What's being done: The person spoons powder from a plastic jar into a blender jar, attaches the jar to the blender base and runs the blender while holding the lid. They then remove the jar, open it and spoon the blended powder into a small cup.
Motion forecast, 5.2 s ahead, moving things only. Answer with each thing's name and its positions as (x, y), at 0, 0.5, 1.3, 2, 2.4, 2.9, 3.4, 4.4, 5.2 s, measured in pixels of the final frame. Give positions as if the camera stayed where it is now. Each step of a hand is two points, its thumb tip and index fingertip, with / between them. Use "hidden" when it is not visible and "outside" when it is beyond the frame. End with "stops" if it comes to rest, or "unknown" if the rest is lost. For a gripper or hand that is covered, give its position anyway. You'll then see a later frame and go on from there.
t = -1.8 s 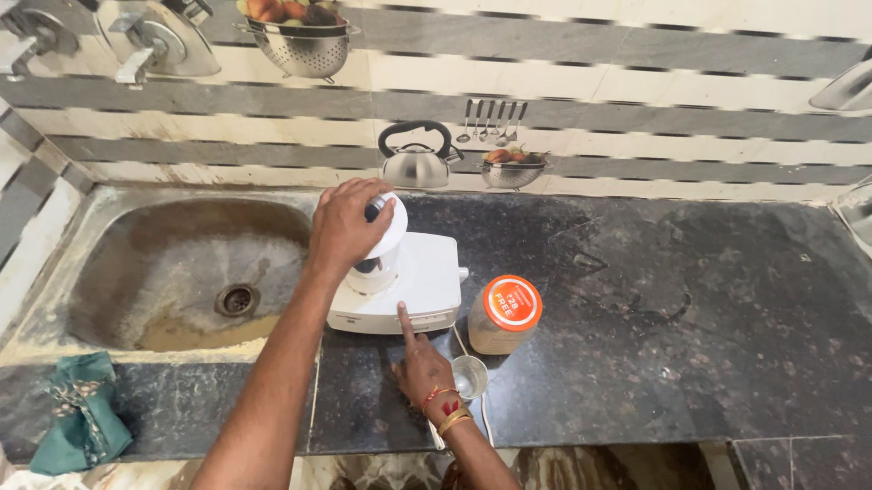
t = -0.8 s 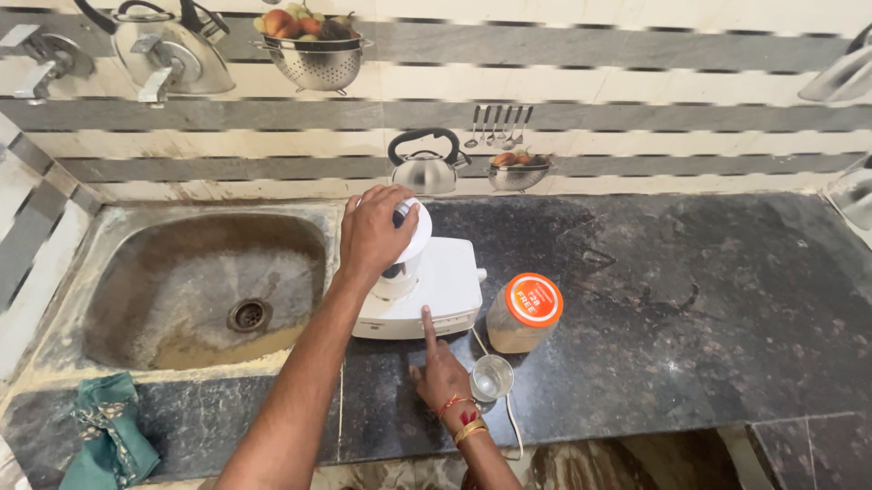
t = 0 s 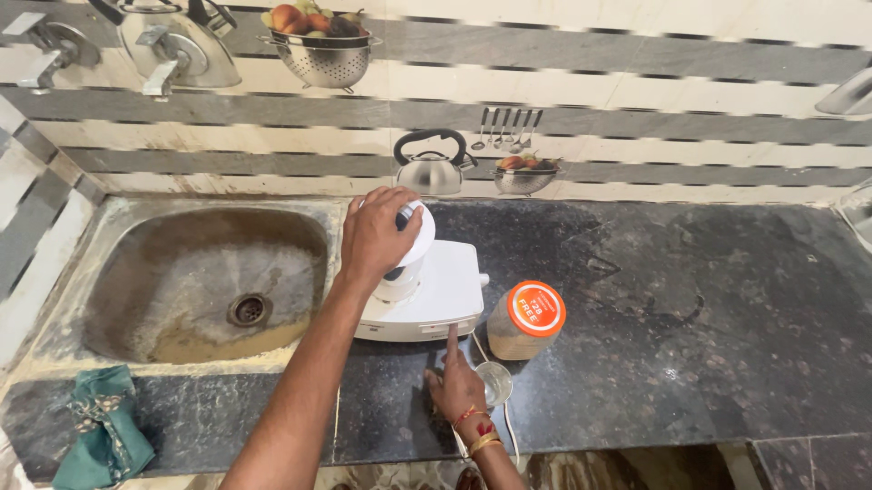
right hand: (432, 377)/(461, 325) (425, 376)/(447, 330) (417, 379)/(436, 315) (418, 382)/(436, 315) (414, 382)/(437, 318) (410, 384)/(436, 317) (423, 384)/(449, 330) (408, 386)/(430, 317) (417, 382)/(432, 320)

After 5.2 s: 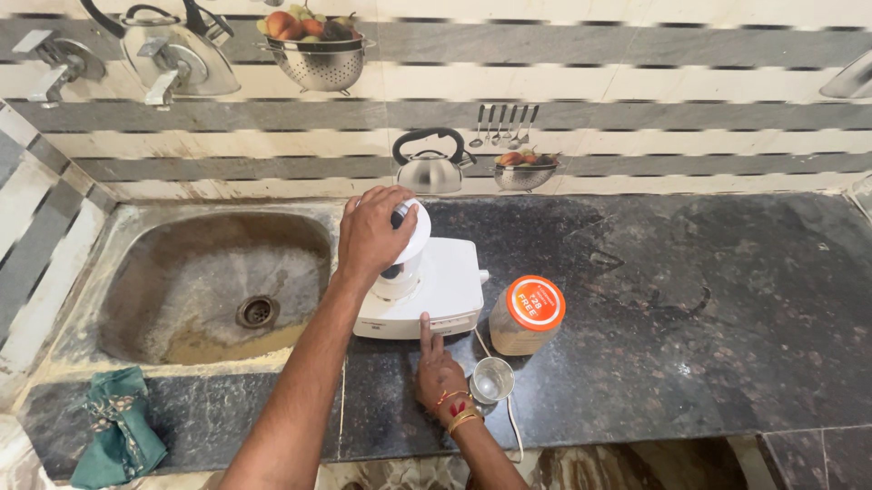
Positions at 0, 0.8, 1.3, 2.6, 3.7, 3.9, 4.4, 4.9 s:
steel blender jar: (395, 268) (393, 269) (392, 268) (392, 267) (402, 393) stops
white round blender lid: (399, 231) (399, 231) (399, 232) (394, 246) (399, 384) (399, 383) (391, 385) (390, 378)
left hand: (414, 211)/(410, 199) (412, 209)/(409, 197) (413, 209)/(409, 198) (412, 295)/(405, 198) (416, 440)/(394, 333) (416, 442)/(346, 361) (416, 419)/(382, 363) (414, 419)/(381, 375)
right hand: (420, 377)/(433, 315) (415, 392)/(436, 326) (420, 380)/(439, 322) (438, 475)/(452, 418) (448, 449)/(455, 408) (442, 394)/(449, 372) (334, 395)/(371, 346) (346, 382)/(372, 345)

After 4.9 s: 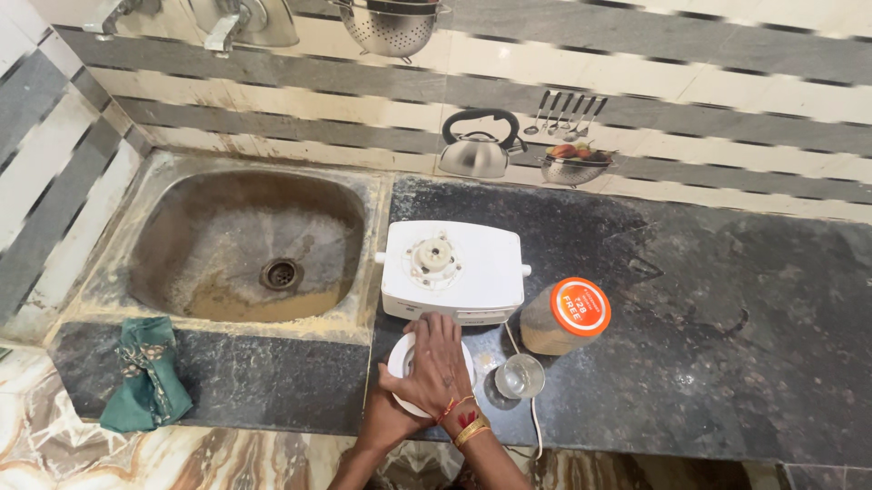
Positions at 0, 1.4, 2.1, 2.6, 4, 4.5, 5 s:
steel blender jar: (428, 377) (418, 367) (416, 356) (426, 367) (462, 419) (461, 420) (454, 423)
white round blender lid: (431, 372) (425, 375) (435, 447) (366, 383) stops
left hand: (442, 410)/(411, 361) (444, 411)/(409, 350) (431, 400)/(397, 329) (435, 416)/(412, 326) (430, 465)/(446, 371) (451, 468)/(462, 382) (439, 462)/(463, 398)
right hand: (383, 368)/(412, 334) (393, 355)/(428, 328) (437, 479)/(436, 456) (417, 429)/(415, 416) (457, 437)/(443, 441) (439, 443)/(441, 443) (480, 473)/(477, 451)

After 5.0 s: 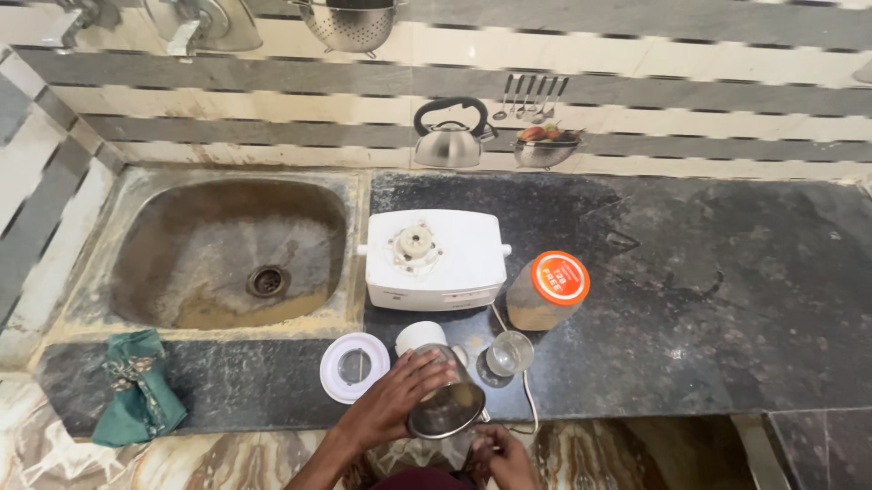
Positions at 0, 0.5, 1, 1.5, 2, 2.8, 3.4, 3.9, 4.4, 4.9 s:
steel blender jar: (443, 395) (445, 367) (445, 391) (435, 359) (447, 359) (449, 358) (445, 362) (438, 360) (437, 359) (429, 352)
metal spoon: (463, 363) (479, 371) (495, 378) (511, 386) (479, 362) (472, 367) (491, 374) (460, 364) (455, 362) (451, 358)
left hand: (432, 434)/(449, 370) (443, 418)/(436, 324) (438, 444)/(449, 362) (440, 402)/(420, 319) (440, 404)/(436, 317) (440, 406)/(441, 316) (441, 411)/(439, 320) (432, 404)/(428, 318) (432, 403)/(425, 319) (432, 395)/(414, 314)
right hand: (477, 448)/(473, 428) (474, 404)/(491, 401) (478, 414)/(485, 405) (522, 415)/(523, 406) (486, 375)/(482, 363) (501, 404)/(475, 383) (506, 409)/(495, 390) (468, 384)/(453, 361) (468, 391)/(450, 368) (464, 381)/(454, 365)

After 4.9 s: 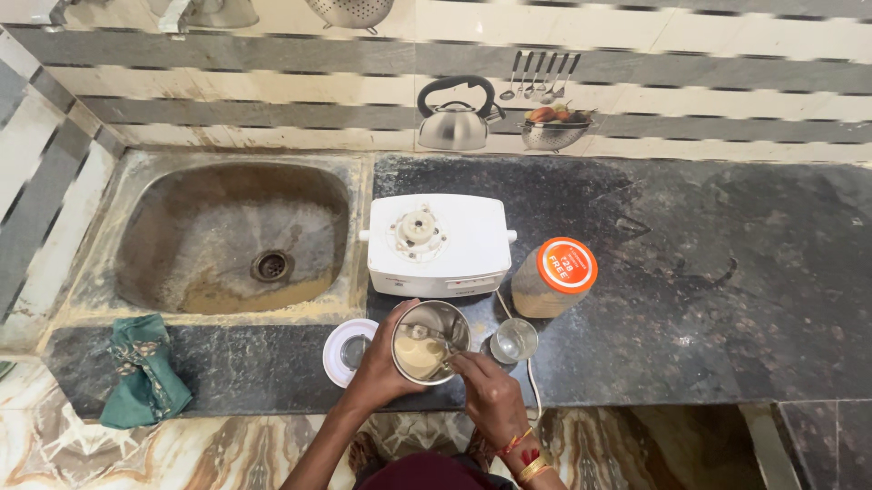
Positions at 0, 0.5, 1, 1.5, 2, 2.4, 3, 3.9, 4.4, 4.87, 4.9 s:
steel blender jar: (429, 342) (433, 356) (442, 364) (453, 362) (462, 363) (448, 346) (441, 334) (435, 338) (439, 352) (452, 363) (452, 362)
metal spoon: (450, 351) (455, 353) (465, 366) (475, 373) (483, 377) (483, 367) (512, 359) (528, 355) (513, 361) (466, 366) (466, 365)
left hand: (432, 385)/(414, 304) (442, 399)/(418, 315) (451, 405)/(432, 331) (458, 402)/(442, 327) (464, 402)/(458, 329) (455, 387)/(426, 306) (447, 375)/(417, 301) (443, 378)/(413, 306) (450, 392)/(416, 313) (458, 403)/(433, 322) (458, 403)/(433, 323)
right hand: (464, 371)/(454, 355) (466, 371)/(459, 353) (473, 377)/(469, 357) (475, 368)/(477, 359) (493, 383)/(494, 377) (503, 383)/(502, 373) (534, 381)/(531, 369) (542, 380)/(546, 372) (536, 382)/(534, 370) (478, 381)/(471, 366) (477, 381)/(470, 366)

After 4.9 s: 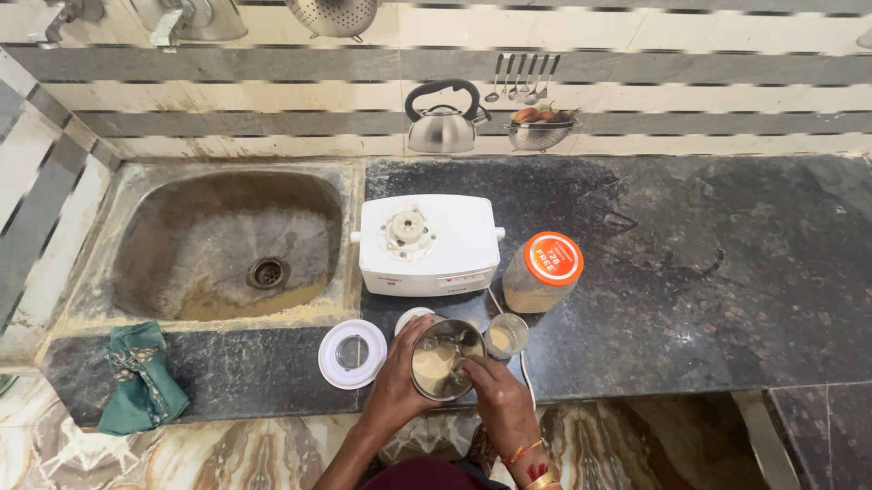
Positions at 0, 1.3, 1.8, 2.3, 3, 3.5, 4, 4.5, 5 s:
steel blender jar: (447, 358) (467, 373) (466, 368) (444, 341) (447, 339) (439, 337) (437, 342) (441, 351) (448, 359)
metal spoon: (461, 361) (484, 379) (490, 385) (487, 368) (504, 355) (527, 351) (522, 351) (514, 352) (460, 359)
left hand: (455, 398)/(427, 320) (471, 414)/(458, 340) (469, 414)/(457, 332) (450, 382)/(421, 303) (453, 381)/(423, 303) (445, 377)/(411, 303) (444, 383)/(411, 305) (450, 390)/(417, 310) (459, 400)/(426, 321)
right hand: (472, 376)/(465, 361) (493, 375)/(493, 373) (511, 387)/(505, 385) (513, 374)/(505, 370) (534, 366)/(524, 363) (547, 363)/(546, 358) (537, 371)/(537, 363) (540, 373)/(533, 363) (468, 372)/(464, 358)

